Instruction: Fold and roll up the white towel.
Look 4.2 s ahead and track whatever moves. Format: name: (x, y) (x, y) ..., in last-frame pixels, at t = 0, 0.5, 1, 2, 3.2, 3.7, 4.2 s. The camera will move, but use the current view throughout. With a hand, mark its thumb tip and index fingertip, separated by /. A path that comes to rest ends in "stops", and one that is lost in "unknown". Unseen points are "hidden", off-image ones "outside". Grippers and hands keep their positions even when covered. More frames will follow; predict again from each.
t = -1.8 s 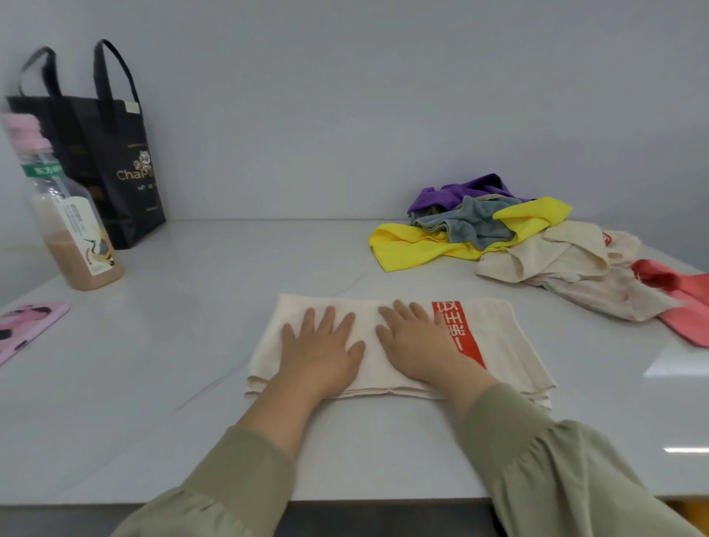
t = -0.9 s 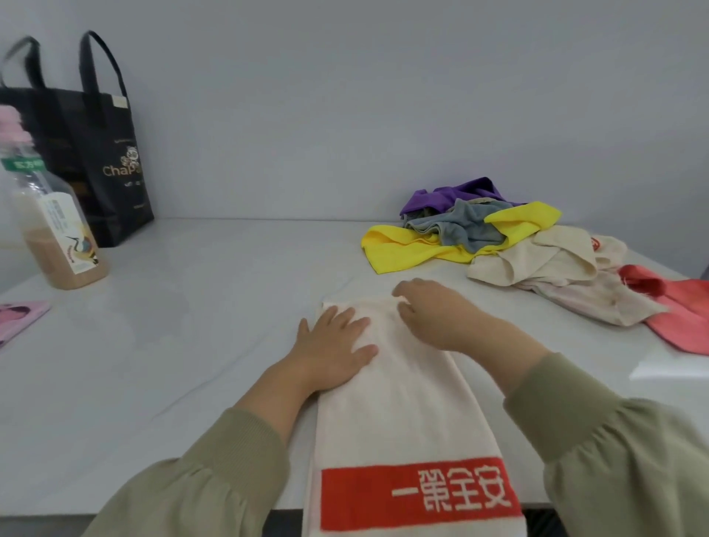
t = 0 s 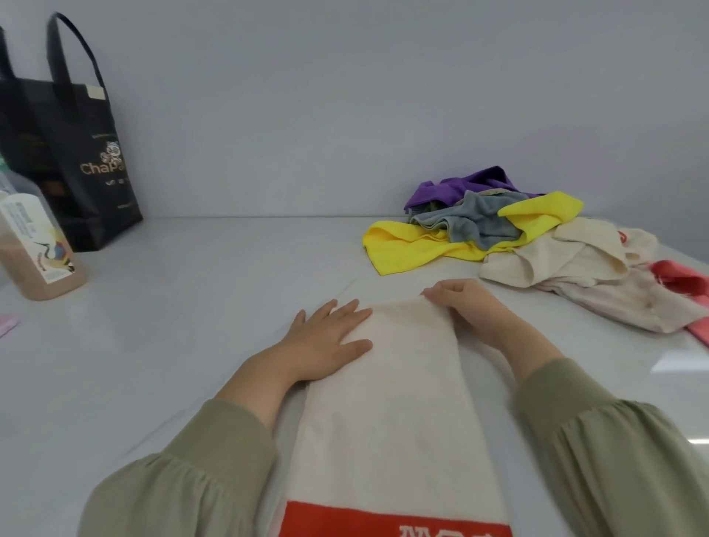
white towel with red stripe: (388, 421) (377, 430) (375, 424) (389, 396) (381, 404) (385, 412) (383, 415)
left hand: (368, 339)/(370, 306) (375, 354)/(377, 318) (351, 329)/(344, 301) (351, 304)/(322, 297) (319, 286)/(322, 304) (316, 341)/(326, 313) (317, 339)/(316, 327)
right hand: (416, 291)/(420, 306) (432, 311)/(441, 315) (411, 335)/(411, 303) (416, 291)/(403, 282) (432, 273)/(422, 295) (423, 333)/(420, 325) (421, 343)/(426, 328)

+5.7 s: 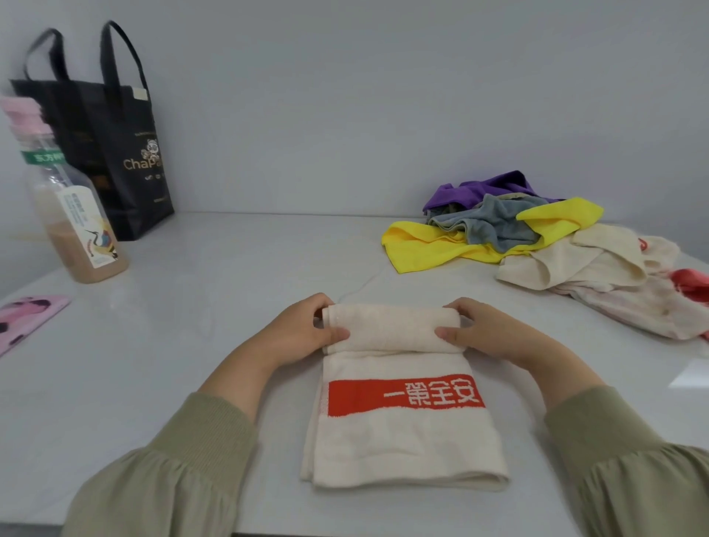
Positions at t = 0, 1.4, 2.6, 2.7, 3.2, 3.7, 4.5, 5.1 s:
white towel with red stripe: (399, 387) (382, 354) (394, 337) (391, 336) (397, 328) (290, 264) (227, 226) (224, 235)
left hand: (349, 331)/(340, 320) (341, 327)/(334, 303) (378, 321)/(378, 301) (381, 329)/(378, 304) (375, 366)/(394, 326) (293, 293)/(304, 257) (241, 249)/(239, 221) (331, 279)/(326, 265)
right hand: (432, 330)/(437, 314) (424, 323)/(424, 318) (414, 312)/(412, 315) (404, 317)/(404, 319) (420, 310)/(422, 290) (353, 287)/(370, 260) (315, 263)/(324, 251) (395, 276)/(405, 274)

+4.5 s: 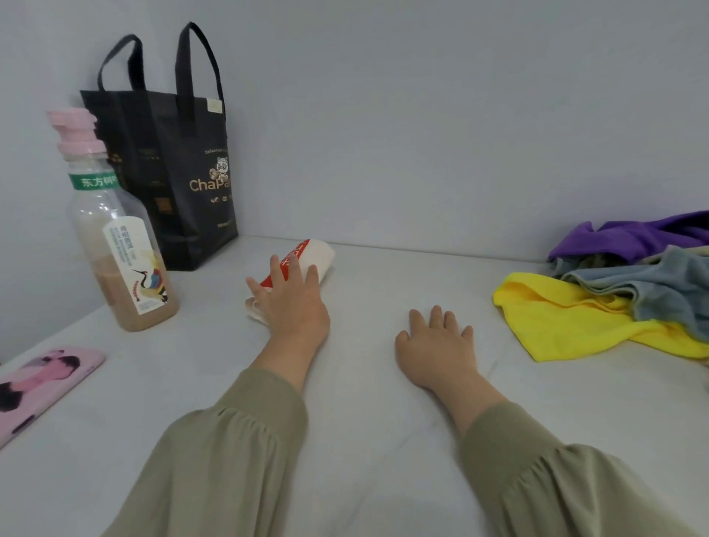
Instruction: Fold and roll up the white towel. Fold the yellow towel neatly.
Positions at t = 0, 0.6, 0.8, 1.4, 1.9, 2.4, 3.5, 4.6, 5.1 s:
white towel with red stripe: (297, 271) (292, 285) stops
yellow towel with tag: (571, 319) (571, 319) (592, 333) (604, 433) (438, 389) (472, 414) (530, 450) (547, 488) (564, 474)
left hand: (311, 298)/(312, 262) (435, 363)/(423, 334) (453, 373)/(445, 334) (560, 452)/(529, 389) (413, 323)/(412, 319) (549, 424)/(511, 370) (596, 475)/(616, 518) (487, 517)/(480, 408) (527, 486)/(491, 419)
right hand: (407, 329)/(416, 308) (529, 365)/(538, 358) (546, 375)/(543, 350) (633, 427)/(612, 404) (692, 417)/outside (625, 365)/(640, 342) (610, 442)/(576, 387) (627, 520)/outside (690, 429)/(664, 377)

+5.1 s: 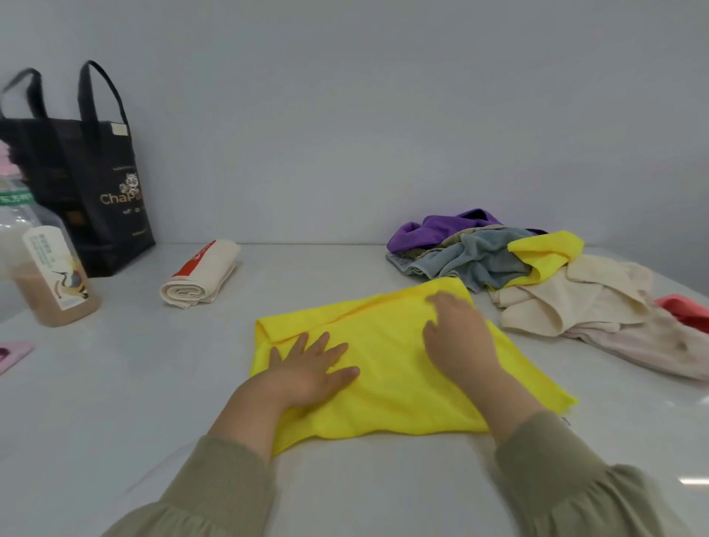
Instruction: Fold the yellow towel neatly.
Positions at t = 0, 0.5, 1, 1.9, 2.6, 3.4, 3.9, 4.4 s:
yellow towel with tag: (388, 365) (380, 362) (379, 379) (396, 370) (395, 423) (387, 411) (377, 390) (378, 384)
left hand: (355, 369)/(345, 341) (311, 347)/(296, 319) (309, 335)/(301, 313) (351, 373)/(349, 339) (351, 369)/(334, 336) (292, 320)/(277, 322) (287, 304)/(285, 304) (281, 289)/(291, 287)
right hand: (435, 318)/(429, 294) (376, 370)/(390, 339) (380, 368)/(386, 338) (441, 351)/(466, 351) (407, 375)/(424, 357) (424, 310)/(444, 301) (437, 297)/(441, 299) (447, 285)/(440, 280)

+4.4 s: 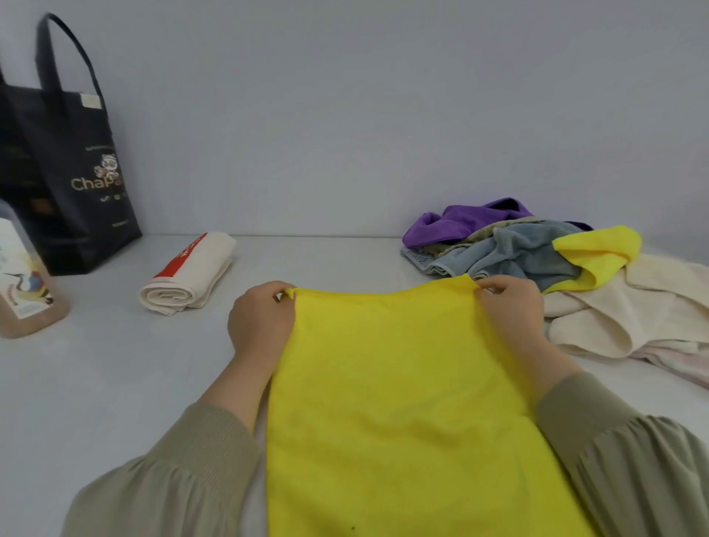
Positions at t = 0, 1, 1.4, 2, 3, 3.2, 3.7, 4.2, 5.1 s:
yellow towel with tag: (399, 410) (431, 404) (426, 407) (422, 396) (417, 397) (416, 397) (418, 397) (415, 396) (414, 393)
left hand: (283, 294)/(295, 291) (305, 340)/(316, 322) (295, 404)/(326, 394) (300, 429)/(327, 417) (376, 440)/(371, 446) (377, 462)/(371, 465) (362, 457)/(361, 463) (362, 460)/(361, 462) (355, 450)/(361, 462)
right hand: (481, 290)/(471, 284) (562, 315)/(555, 306) (563, 396)/(544, 396) (565, 409)/(544, 415) (458, 441)/(452, 436) (465, 440)/(455, 438) (501, 444)/(474, 447) (575, 424)/(557, 418) (570, 423)/(552, 416)

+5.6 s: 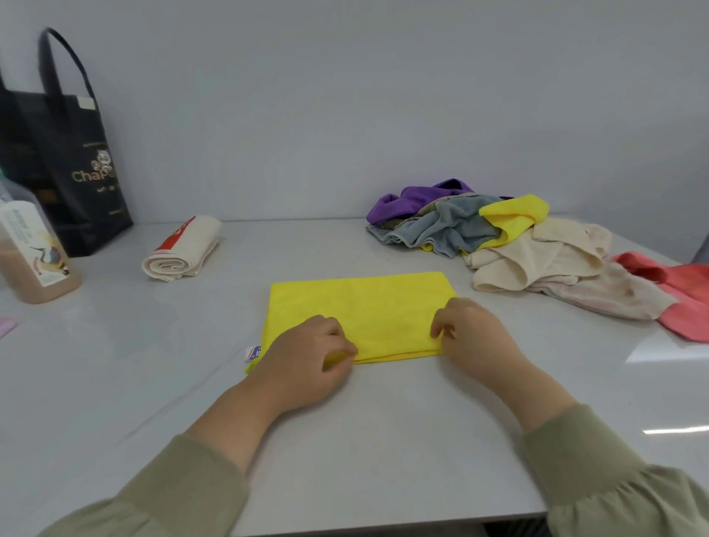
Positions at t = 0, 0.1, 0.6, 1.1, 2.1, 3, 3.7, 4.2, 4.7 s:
yellow towel with tag: (363, 317) (363, 318) (368, 330) (361, 331) (388, 375) (383, 392) (378, 381) (358, 312) (360, 330)
left hand: (351, 355)/(355, 358) (349, 357)/(346, 367) (346, 345)/(331, 316) (339, 312)/(336, 289) (307, 303)/(300, 288) (313, 296)/(298, 267) (300, 299)/(298, 303) (285, 255)/(307, 249) (299, 318)/(307, 303)
right hand: (453, 334)/(433, 334) (449, 341)/(438, 352) (419, 328)/(423, 304) (363, 310)/(357, 289) (416, 354)/(457, 374) (400, 314)/(403, 311) (398, 285)/(396, 285) (410, 244)/(397, 245) (415, 314)/(412, 303)

